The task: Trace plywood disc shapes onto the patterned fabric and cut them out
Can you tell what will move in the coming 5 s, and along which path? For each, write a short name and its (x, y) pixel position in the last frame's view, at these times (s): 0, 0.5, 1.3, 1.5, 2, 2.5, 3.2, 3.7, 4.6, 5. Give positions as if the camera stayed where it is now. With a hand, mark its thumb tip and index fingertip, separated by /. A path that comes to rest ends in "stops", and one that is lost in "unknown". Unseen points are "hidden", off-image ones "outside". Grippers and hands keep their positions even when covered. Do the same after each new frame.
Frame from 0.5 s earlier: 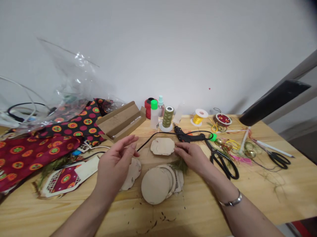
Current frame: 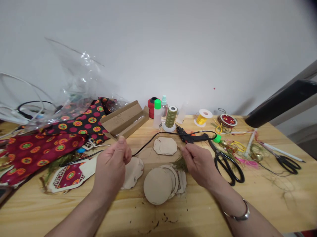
large plywood disc: (158, 186) (158, 186) (160, 179) (163, 170) (180, 158) (174, 165) (161, 153) (161, 153) (159, 154) (157, 154)
left hand: (124, 136)/(125, 158) (118, 131)/(117, 137) (154, 173)/(155, 157) (158, 185)/(155, 154) (165, 185)/(158, 152) (153, 165)/(156, 153) (149, 159)/(147, 157) (150, 162)/(146, 159) (150, 158)/(151, 158) (145, 155)/(154, 158)
right hand: (182, 148)/(187, 161) (162, 208)/(156, 166) (168, 200)/(157, 157) (168, 195)/(165, 147) (198, 169)/(172, 148) (191, 163)/(166, 160) (178, 151)/(176, 158) (178, 155)/(175, 157) (177, 153)/(175, 158) (174, 157)/(172, 163)

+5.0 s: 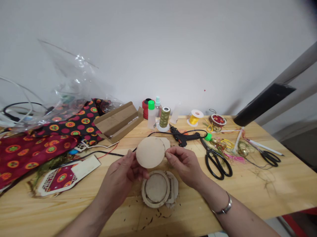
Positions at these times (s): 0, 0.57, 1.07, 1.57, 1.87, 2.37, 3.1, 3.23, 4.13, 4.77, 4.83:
large plywood disc: (150, 152) (149, 155) (146, 152) (142, 152) (143, 156) (134, 151) (163, 200) (163, 214) (112, 204) (153, 190) (153, 190)
plywood ring: (156, 189) (156, 189) (156, 189) (156, 189) (156, 189) (156, 185) (224, 139) (194, 156) (119, 172) (171, 145) (171, 146)
left hand: (139, 153)/(148, 156) (146, 162)/(147, 152) (143, 158)/(143, 150) (134, 155)/(137, 146) (135, 155)/(138, 149) (126, 153)/(127, 146) (159, 195)/(163, 197) (159, 206)/(159, 212) (111, 196)/(105, 205) (151, 164)/(156, 163) (149, 157)/(155, 155)
right hand: (167, 154)/(165, 160) (178, 142)/(176, 145) (171, 166)/(174, 176) (239, 210)/(225, 194) (173, 201)/(171, 174) (158, 208)/(150, 167) (248, 137)/(200, 124) (210, 149)/(187, 140) (119, 163)/(118, 162) (184, 130)/(163, 136) (184, 131)/(162, 137)

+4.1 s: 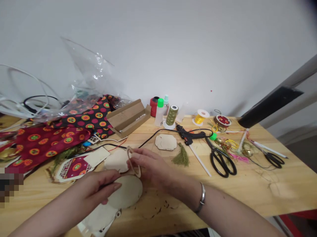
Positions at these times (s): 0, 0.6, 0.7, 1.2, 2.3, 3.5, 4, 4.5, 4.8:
large plywood disc: (126, 191) (161, 181) (161, 181) (161, 181) (161, 181) (161, 181) (161, 181) (158, 182) (166, 174)
plywood ring: (134, 162) (181, 140) (181, 140) (173, 153) (169, 145) (162, 162) (159, 181) (159, 181) (166, 174)
small plywood disc: (99, 214) (99, 214) (99, 214) (99, 214) (99, 214) (99, 214) (99, 214) (99, 214) (105, 205)
plywood lattice frame: (105, 222) (105, 222) (105, 222) (105, 222) (105, 222) (105, 222) (105, 222) (105, 222) (114, 195)
left hand: (125, 183)/(119, 191) (160, 157)/(164, 157) (159, 151)/(163, 149) (157, 146)/(161, 145) (151, 144)/(156, 138) (139, 133)/(143, 129) (117, 143)/(123, 133) unknown
right hand: (134, 153)/(131, 153) (195, 127)/(172, 132) (194, 128)/(172, 133) (186, 134)/(157, 145) (173, 143)/(172, 134) (178, 167)/(170, 163) (179, 197)/(165, 190) (157, 200)/(156, 167) (169, 186)/(163, 164)

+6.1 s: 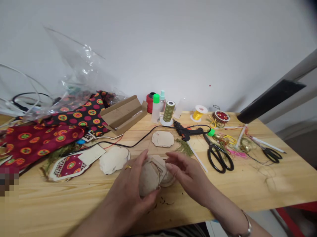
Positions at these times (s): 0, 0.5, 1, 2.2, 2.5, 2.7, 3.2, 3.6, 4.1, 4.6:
small plywood disc: (148, 179) (153, 173) (154, 176) (151, 167) (155, 173) (156, 180) (154, 170) (154, 171) (173, 157) (174, 156)
plywood lattice frame: (155, 170) (157, 164) (157, 164) (153, 158) (156, 161) (157, 167) (152, 159) (151, 156) (151, 169) (142, 184)
vase-shaped plywood cutout: hidden (151, 185) (151, 187) (149, 181) (151, 185) (156, 193) (153, 180) (150, 171) (148, 161) (141, 180)
left hand: (151, 183)/(147, 152) (143, 167)/(144, 158) (151, 170)/(157, 162) (146, 162)/(146, 155) (150, 163)/(154, 156) (149, 159)/(156, 158) (147, 154)/(150, 154) (151, 157)/(156, 153) (145, 155)/(149, 154) (142, 161)/(142, 150)
right hand: (169, 163)/(165, 155) (166, 160)/(159, 159) (170, 159)/(167, 151) (167, 165)/(166, 157) (168, 156)/(168, 157) (167, 156)/(168, 160) (148, 193)/(161, 156) (153, 182)/(158, 154) (181, 150)/(171, 154) (178, 149)/(175, 147)

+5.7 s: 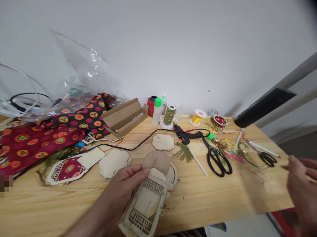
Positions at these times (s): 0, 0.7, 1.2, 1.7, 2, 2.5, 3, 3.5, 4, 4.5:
small plywood disc: hidden (167, 165) (168, 173) (165, 175) stops
plywood lattice frame: (146, 206) (143, 216) (133, 173) (147, 177) (155, 171) (156, 169) (159, 166) (175, 142) (162, 142) (161, 142)
vase-shaped plywood cutout: (147, 197) (144, 208) (130, 172) (144, 175) (148, 166) (147, 166) (147, 168) (147, 168) (149, 178) (152, 177)
left hand: (155, 170)/(158, 175) (150, 180)/(154, 177) (119, 165)/(122, 159) (137, 170)/(143, 160) (145, 168)/(151, 158) (148, 170)/(152, 157) (149, 170)/(151, 157) (142, 168)/(147, 158) (142, 175)/(145, 166) (144, 175)/(145, 165)

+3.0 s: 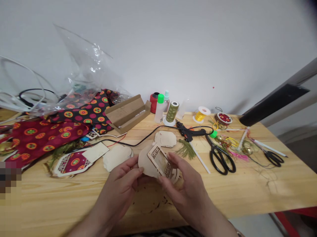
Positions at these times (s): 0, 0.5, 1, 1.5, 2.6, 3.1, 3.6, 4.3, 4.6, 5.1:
plywood lattice frame: (161, 161) (177, 139) (164, 139) (163, 138) (171, 139) stops
vase-shaped plywood cutout: (149, 163) (150, 163) (151, 173) (154, 171) (170, 162) (163, 138) stops
flower-shaped plywood cutout: (117, 158) (117, 158) (117, 158) (117, 158) (117, 158) (117, 158) (121, 156) (141, 166) (149, 170) (132, 158)
oval plywood cutouts: hidden hidden hidden hidden hidden hidden hidden (151, 163) (158, 167) (162, 159)
left hand: (151, 165)/(153, 153) (144, 163)/(149, 153) (144, 170)/(147, 161) (146, 170)/(148, 161) (145, 176)/(154, 171) (144, 177)/(152, 172) (129, 160)/(119, 143) (146, 172)/(134, 146) (152, 176)/(139, 148) (131, 155)/(131, 145)
right hand: (164, 176)/(169, 154) (178, 149)/(181, 141) (173, 147)/(167, 139) (167, 143)/(168, 147) (175, 156)/(175, 163) (168, 146)/(166, 139) (163, 169)/(160, 152) (154, 169)/(144, 162) (159, 170)/(155, 182) (173, 159)/(170, 166)

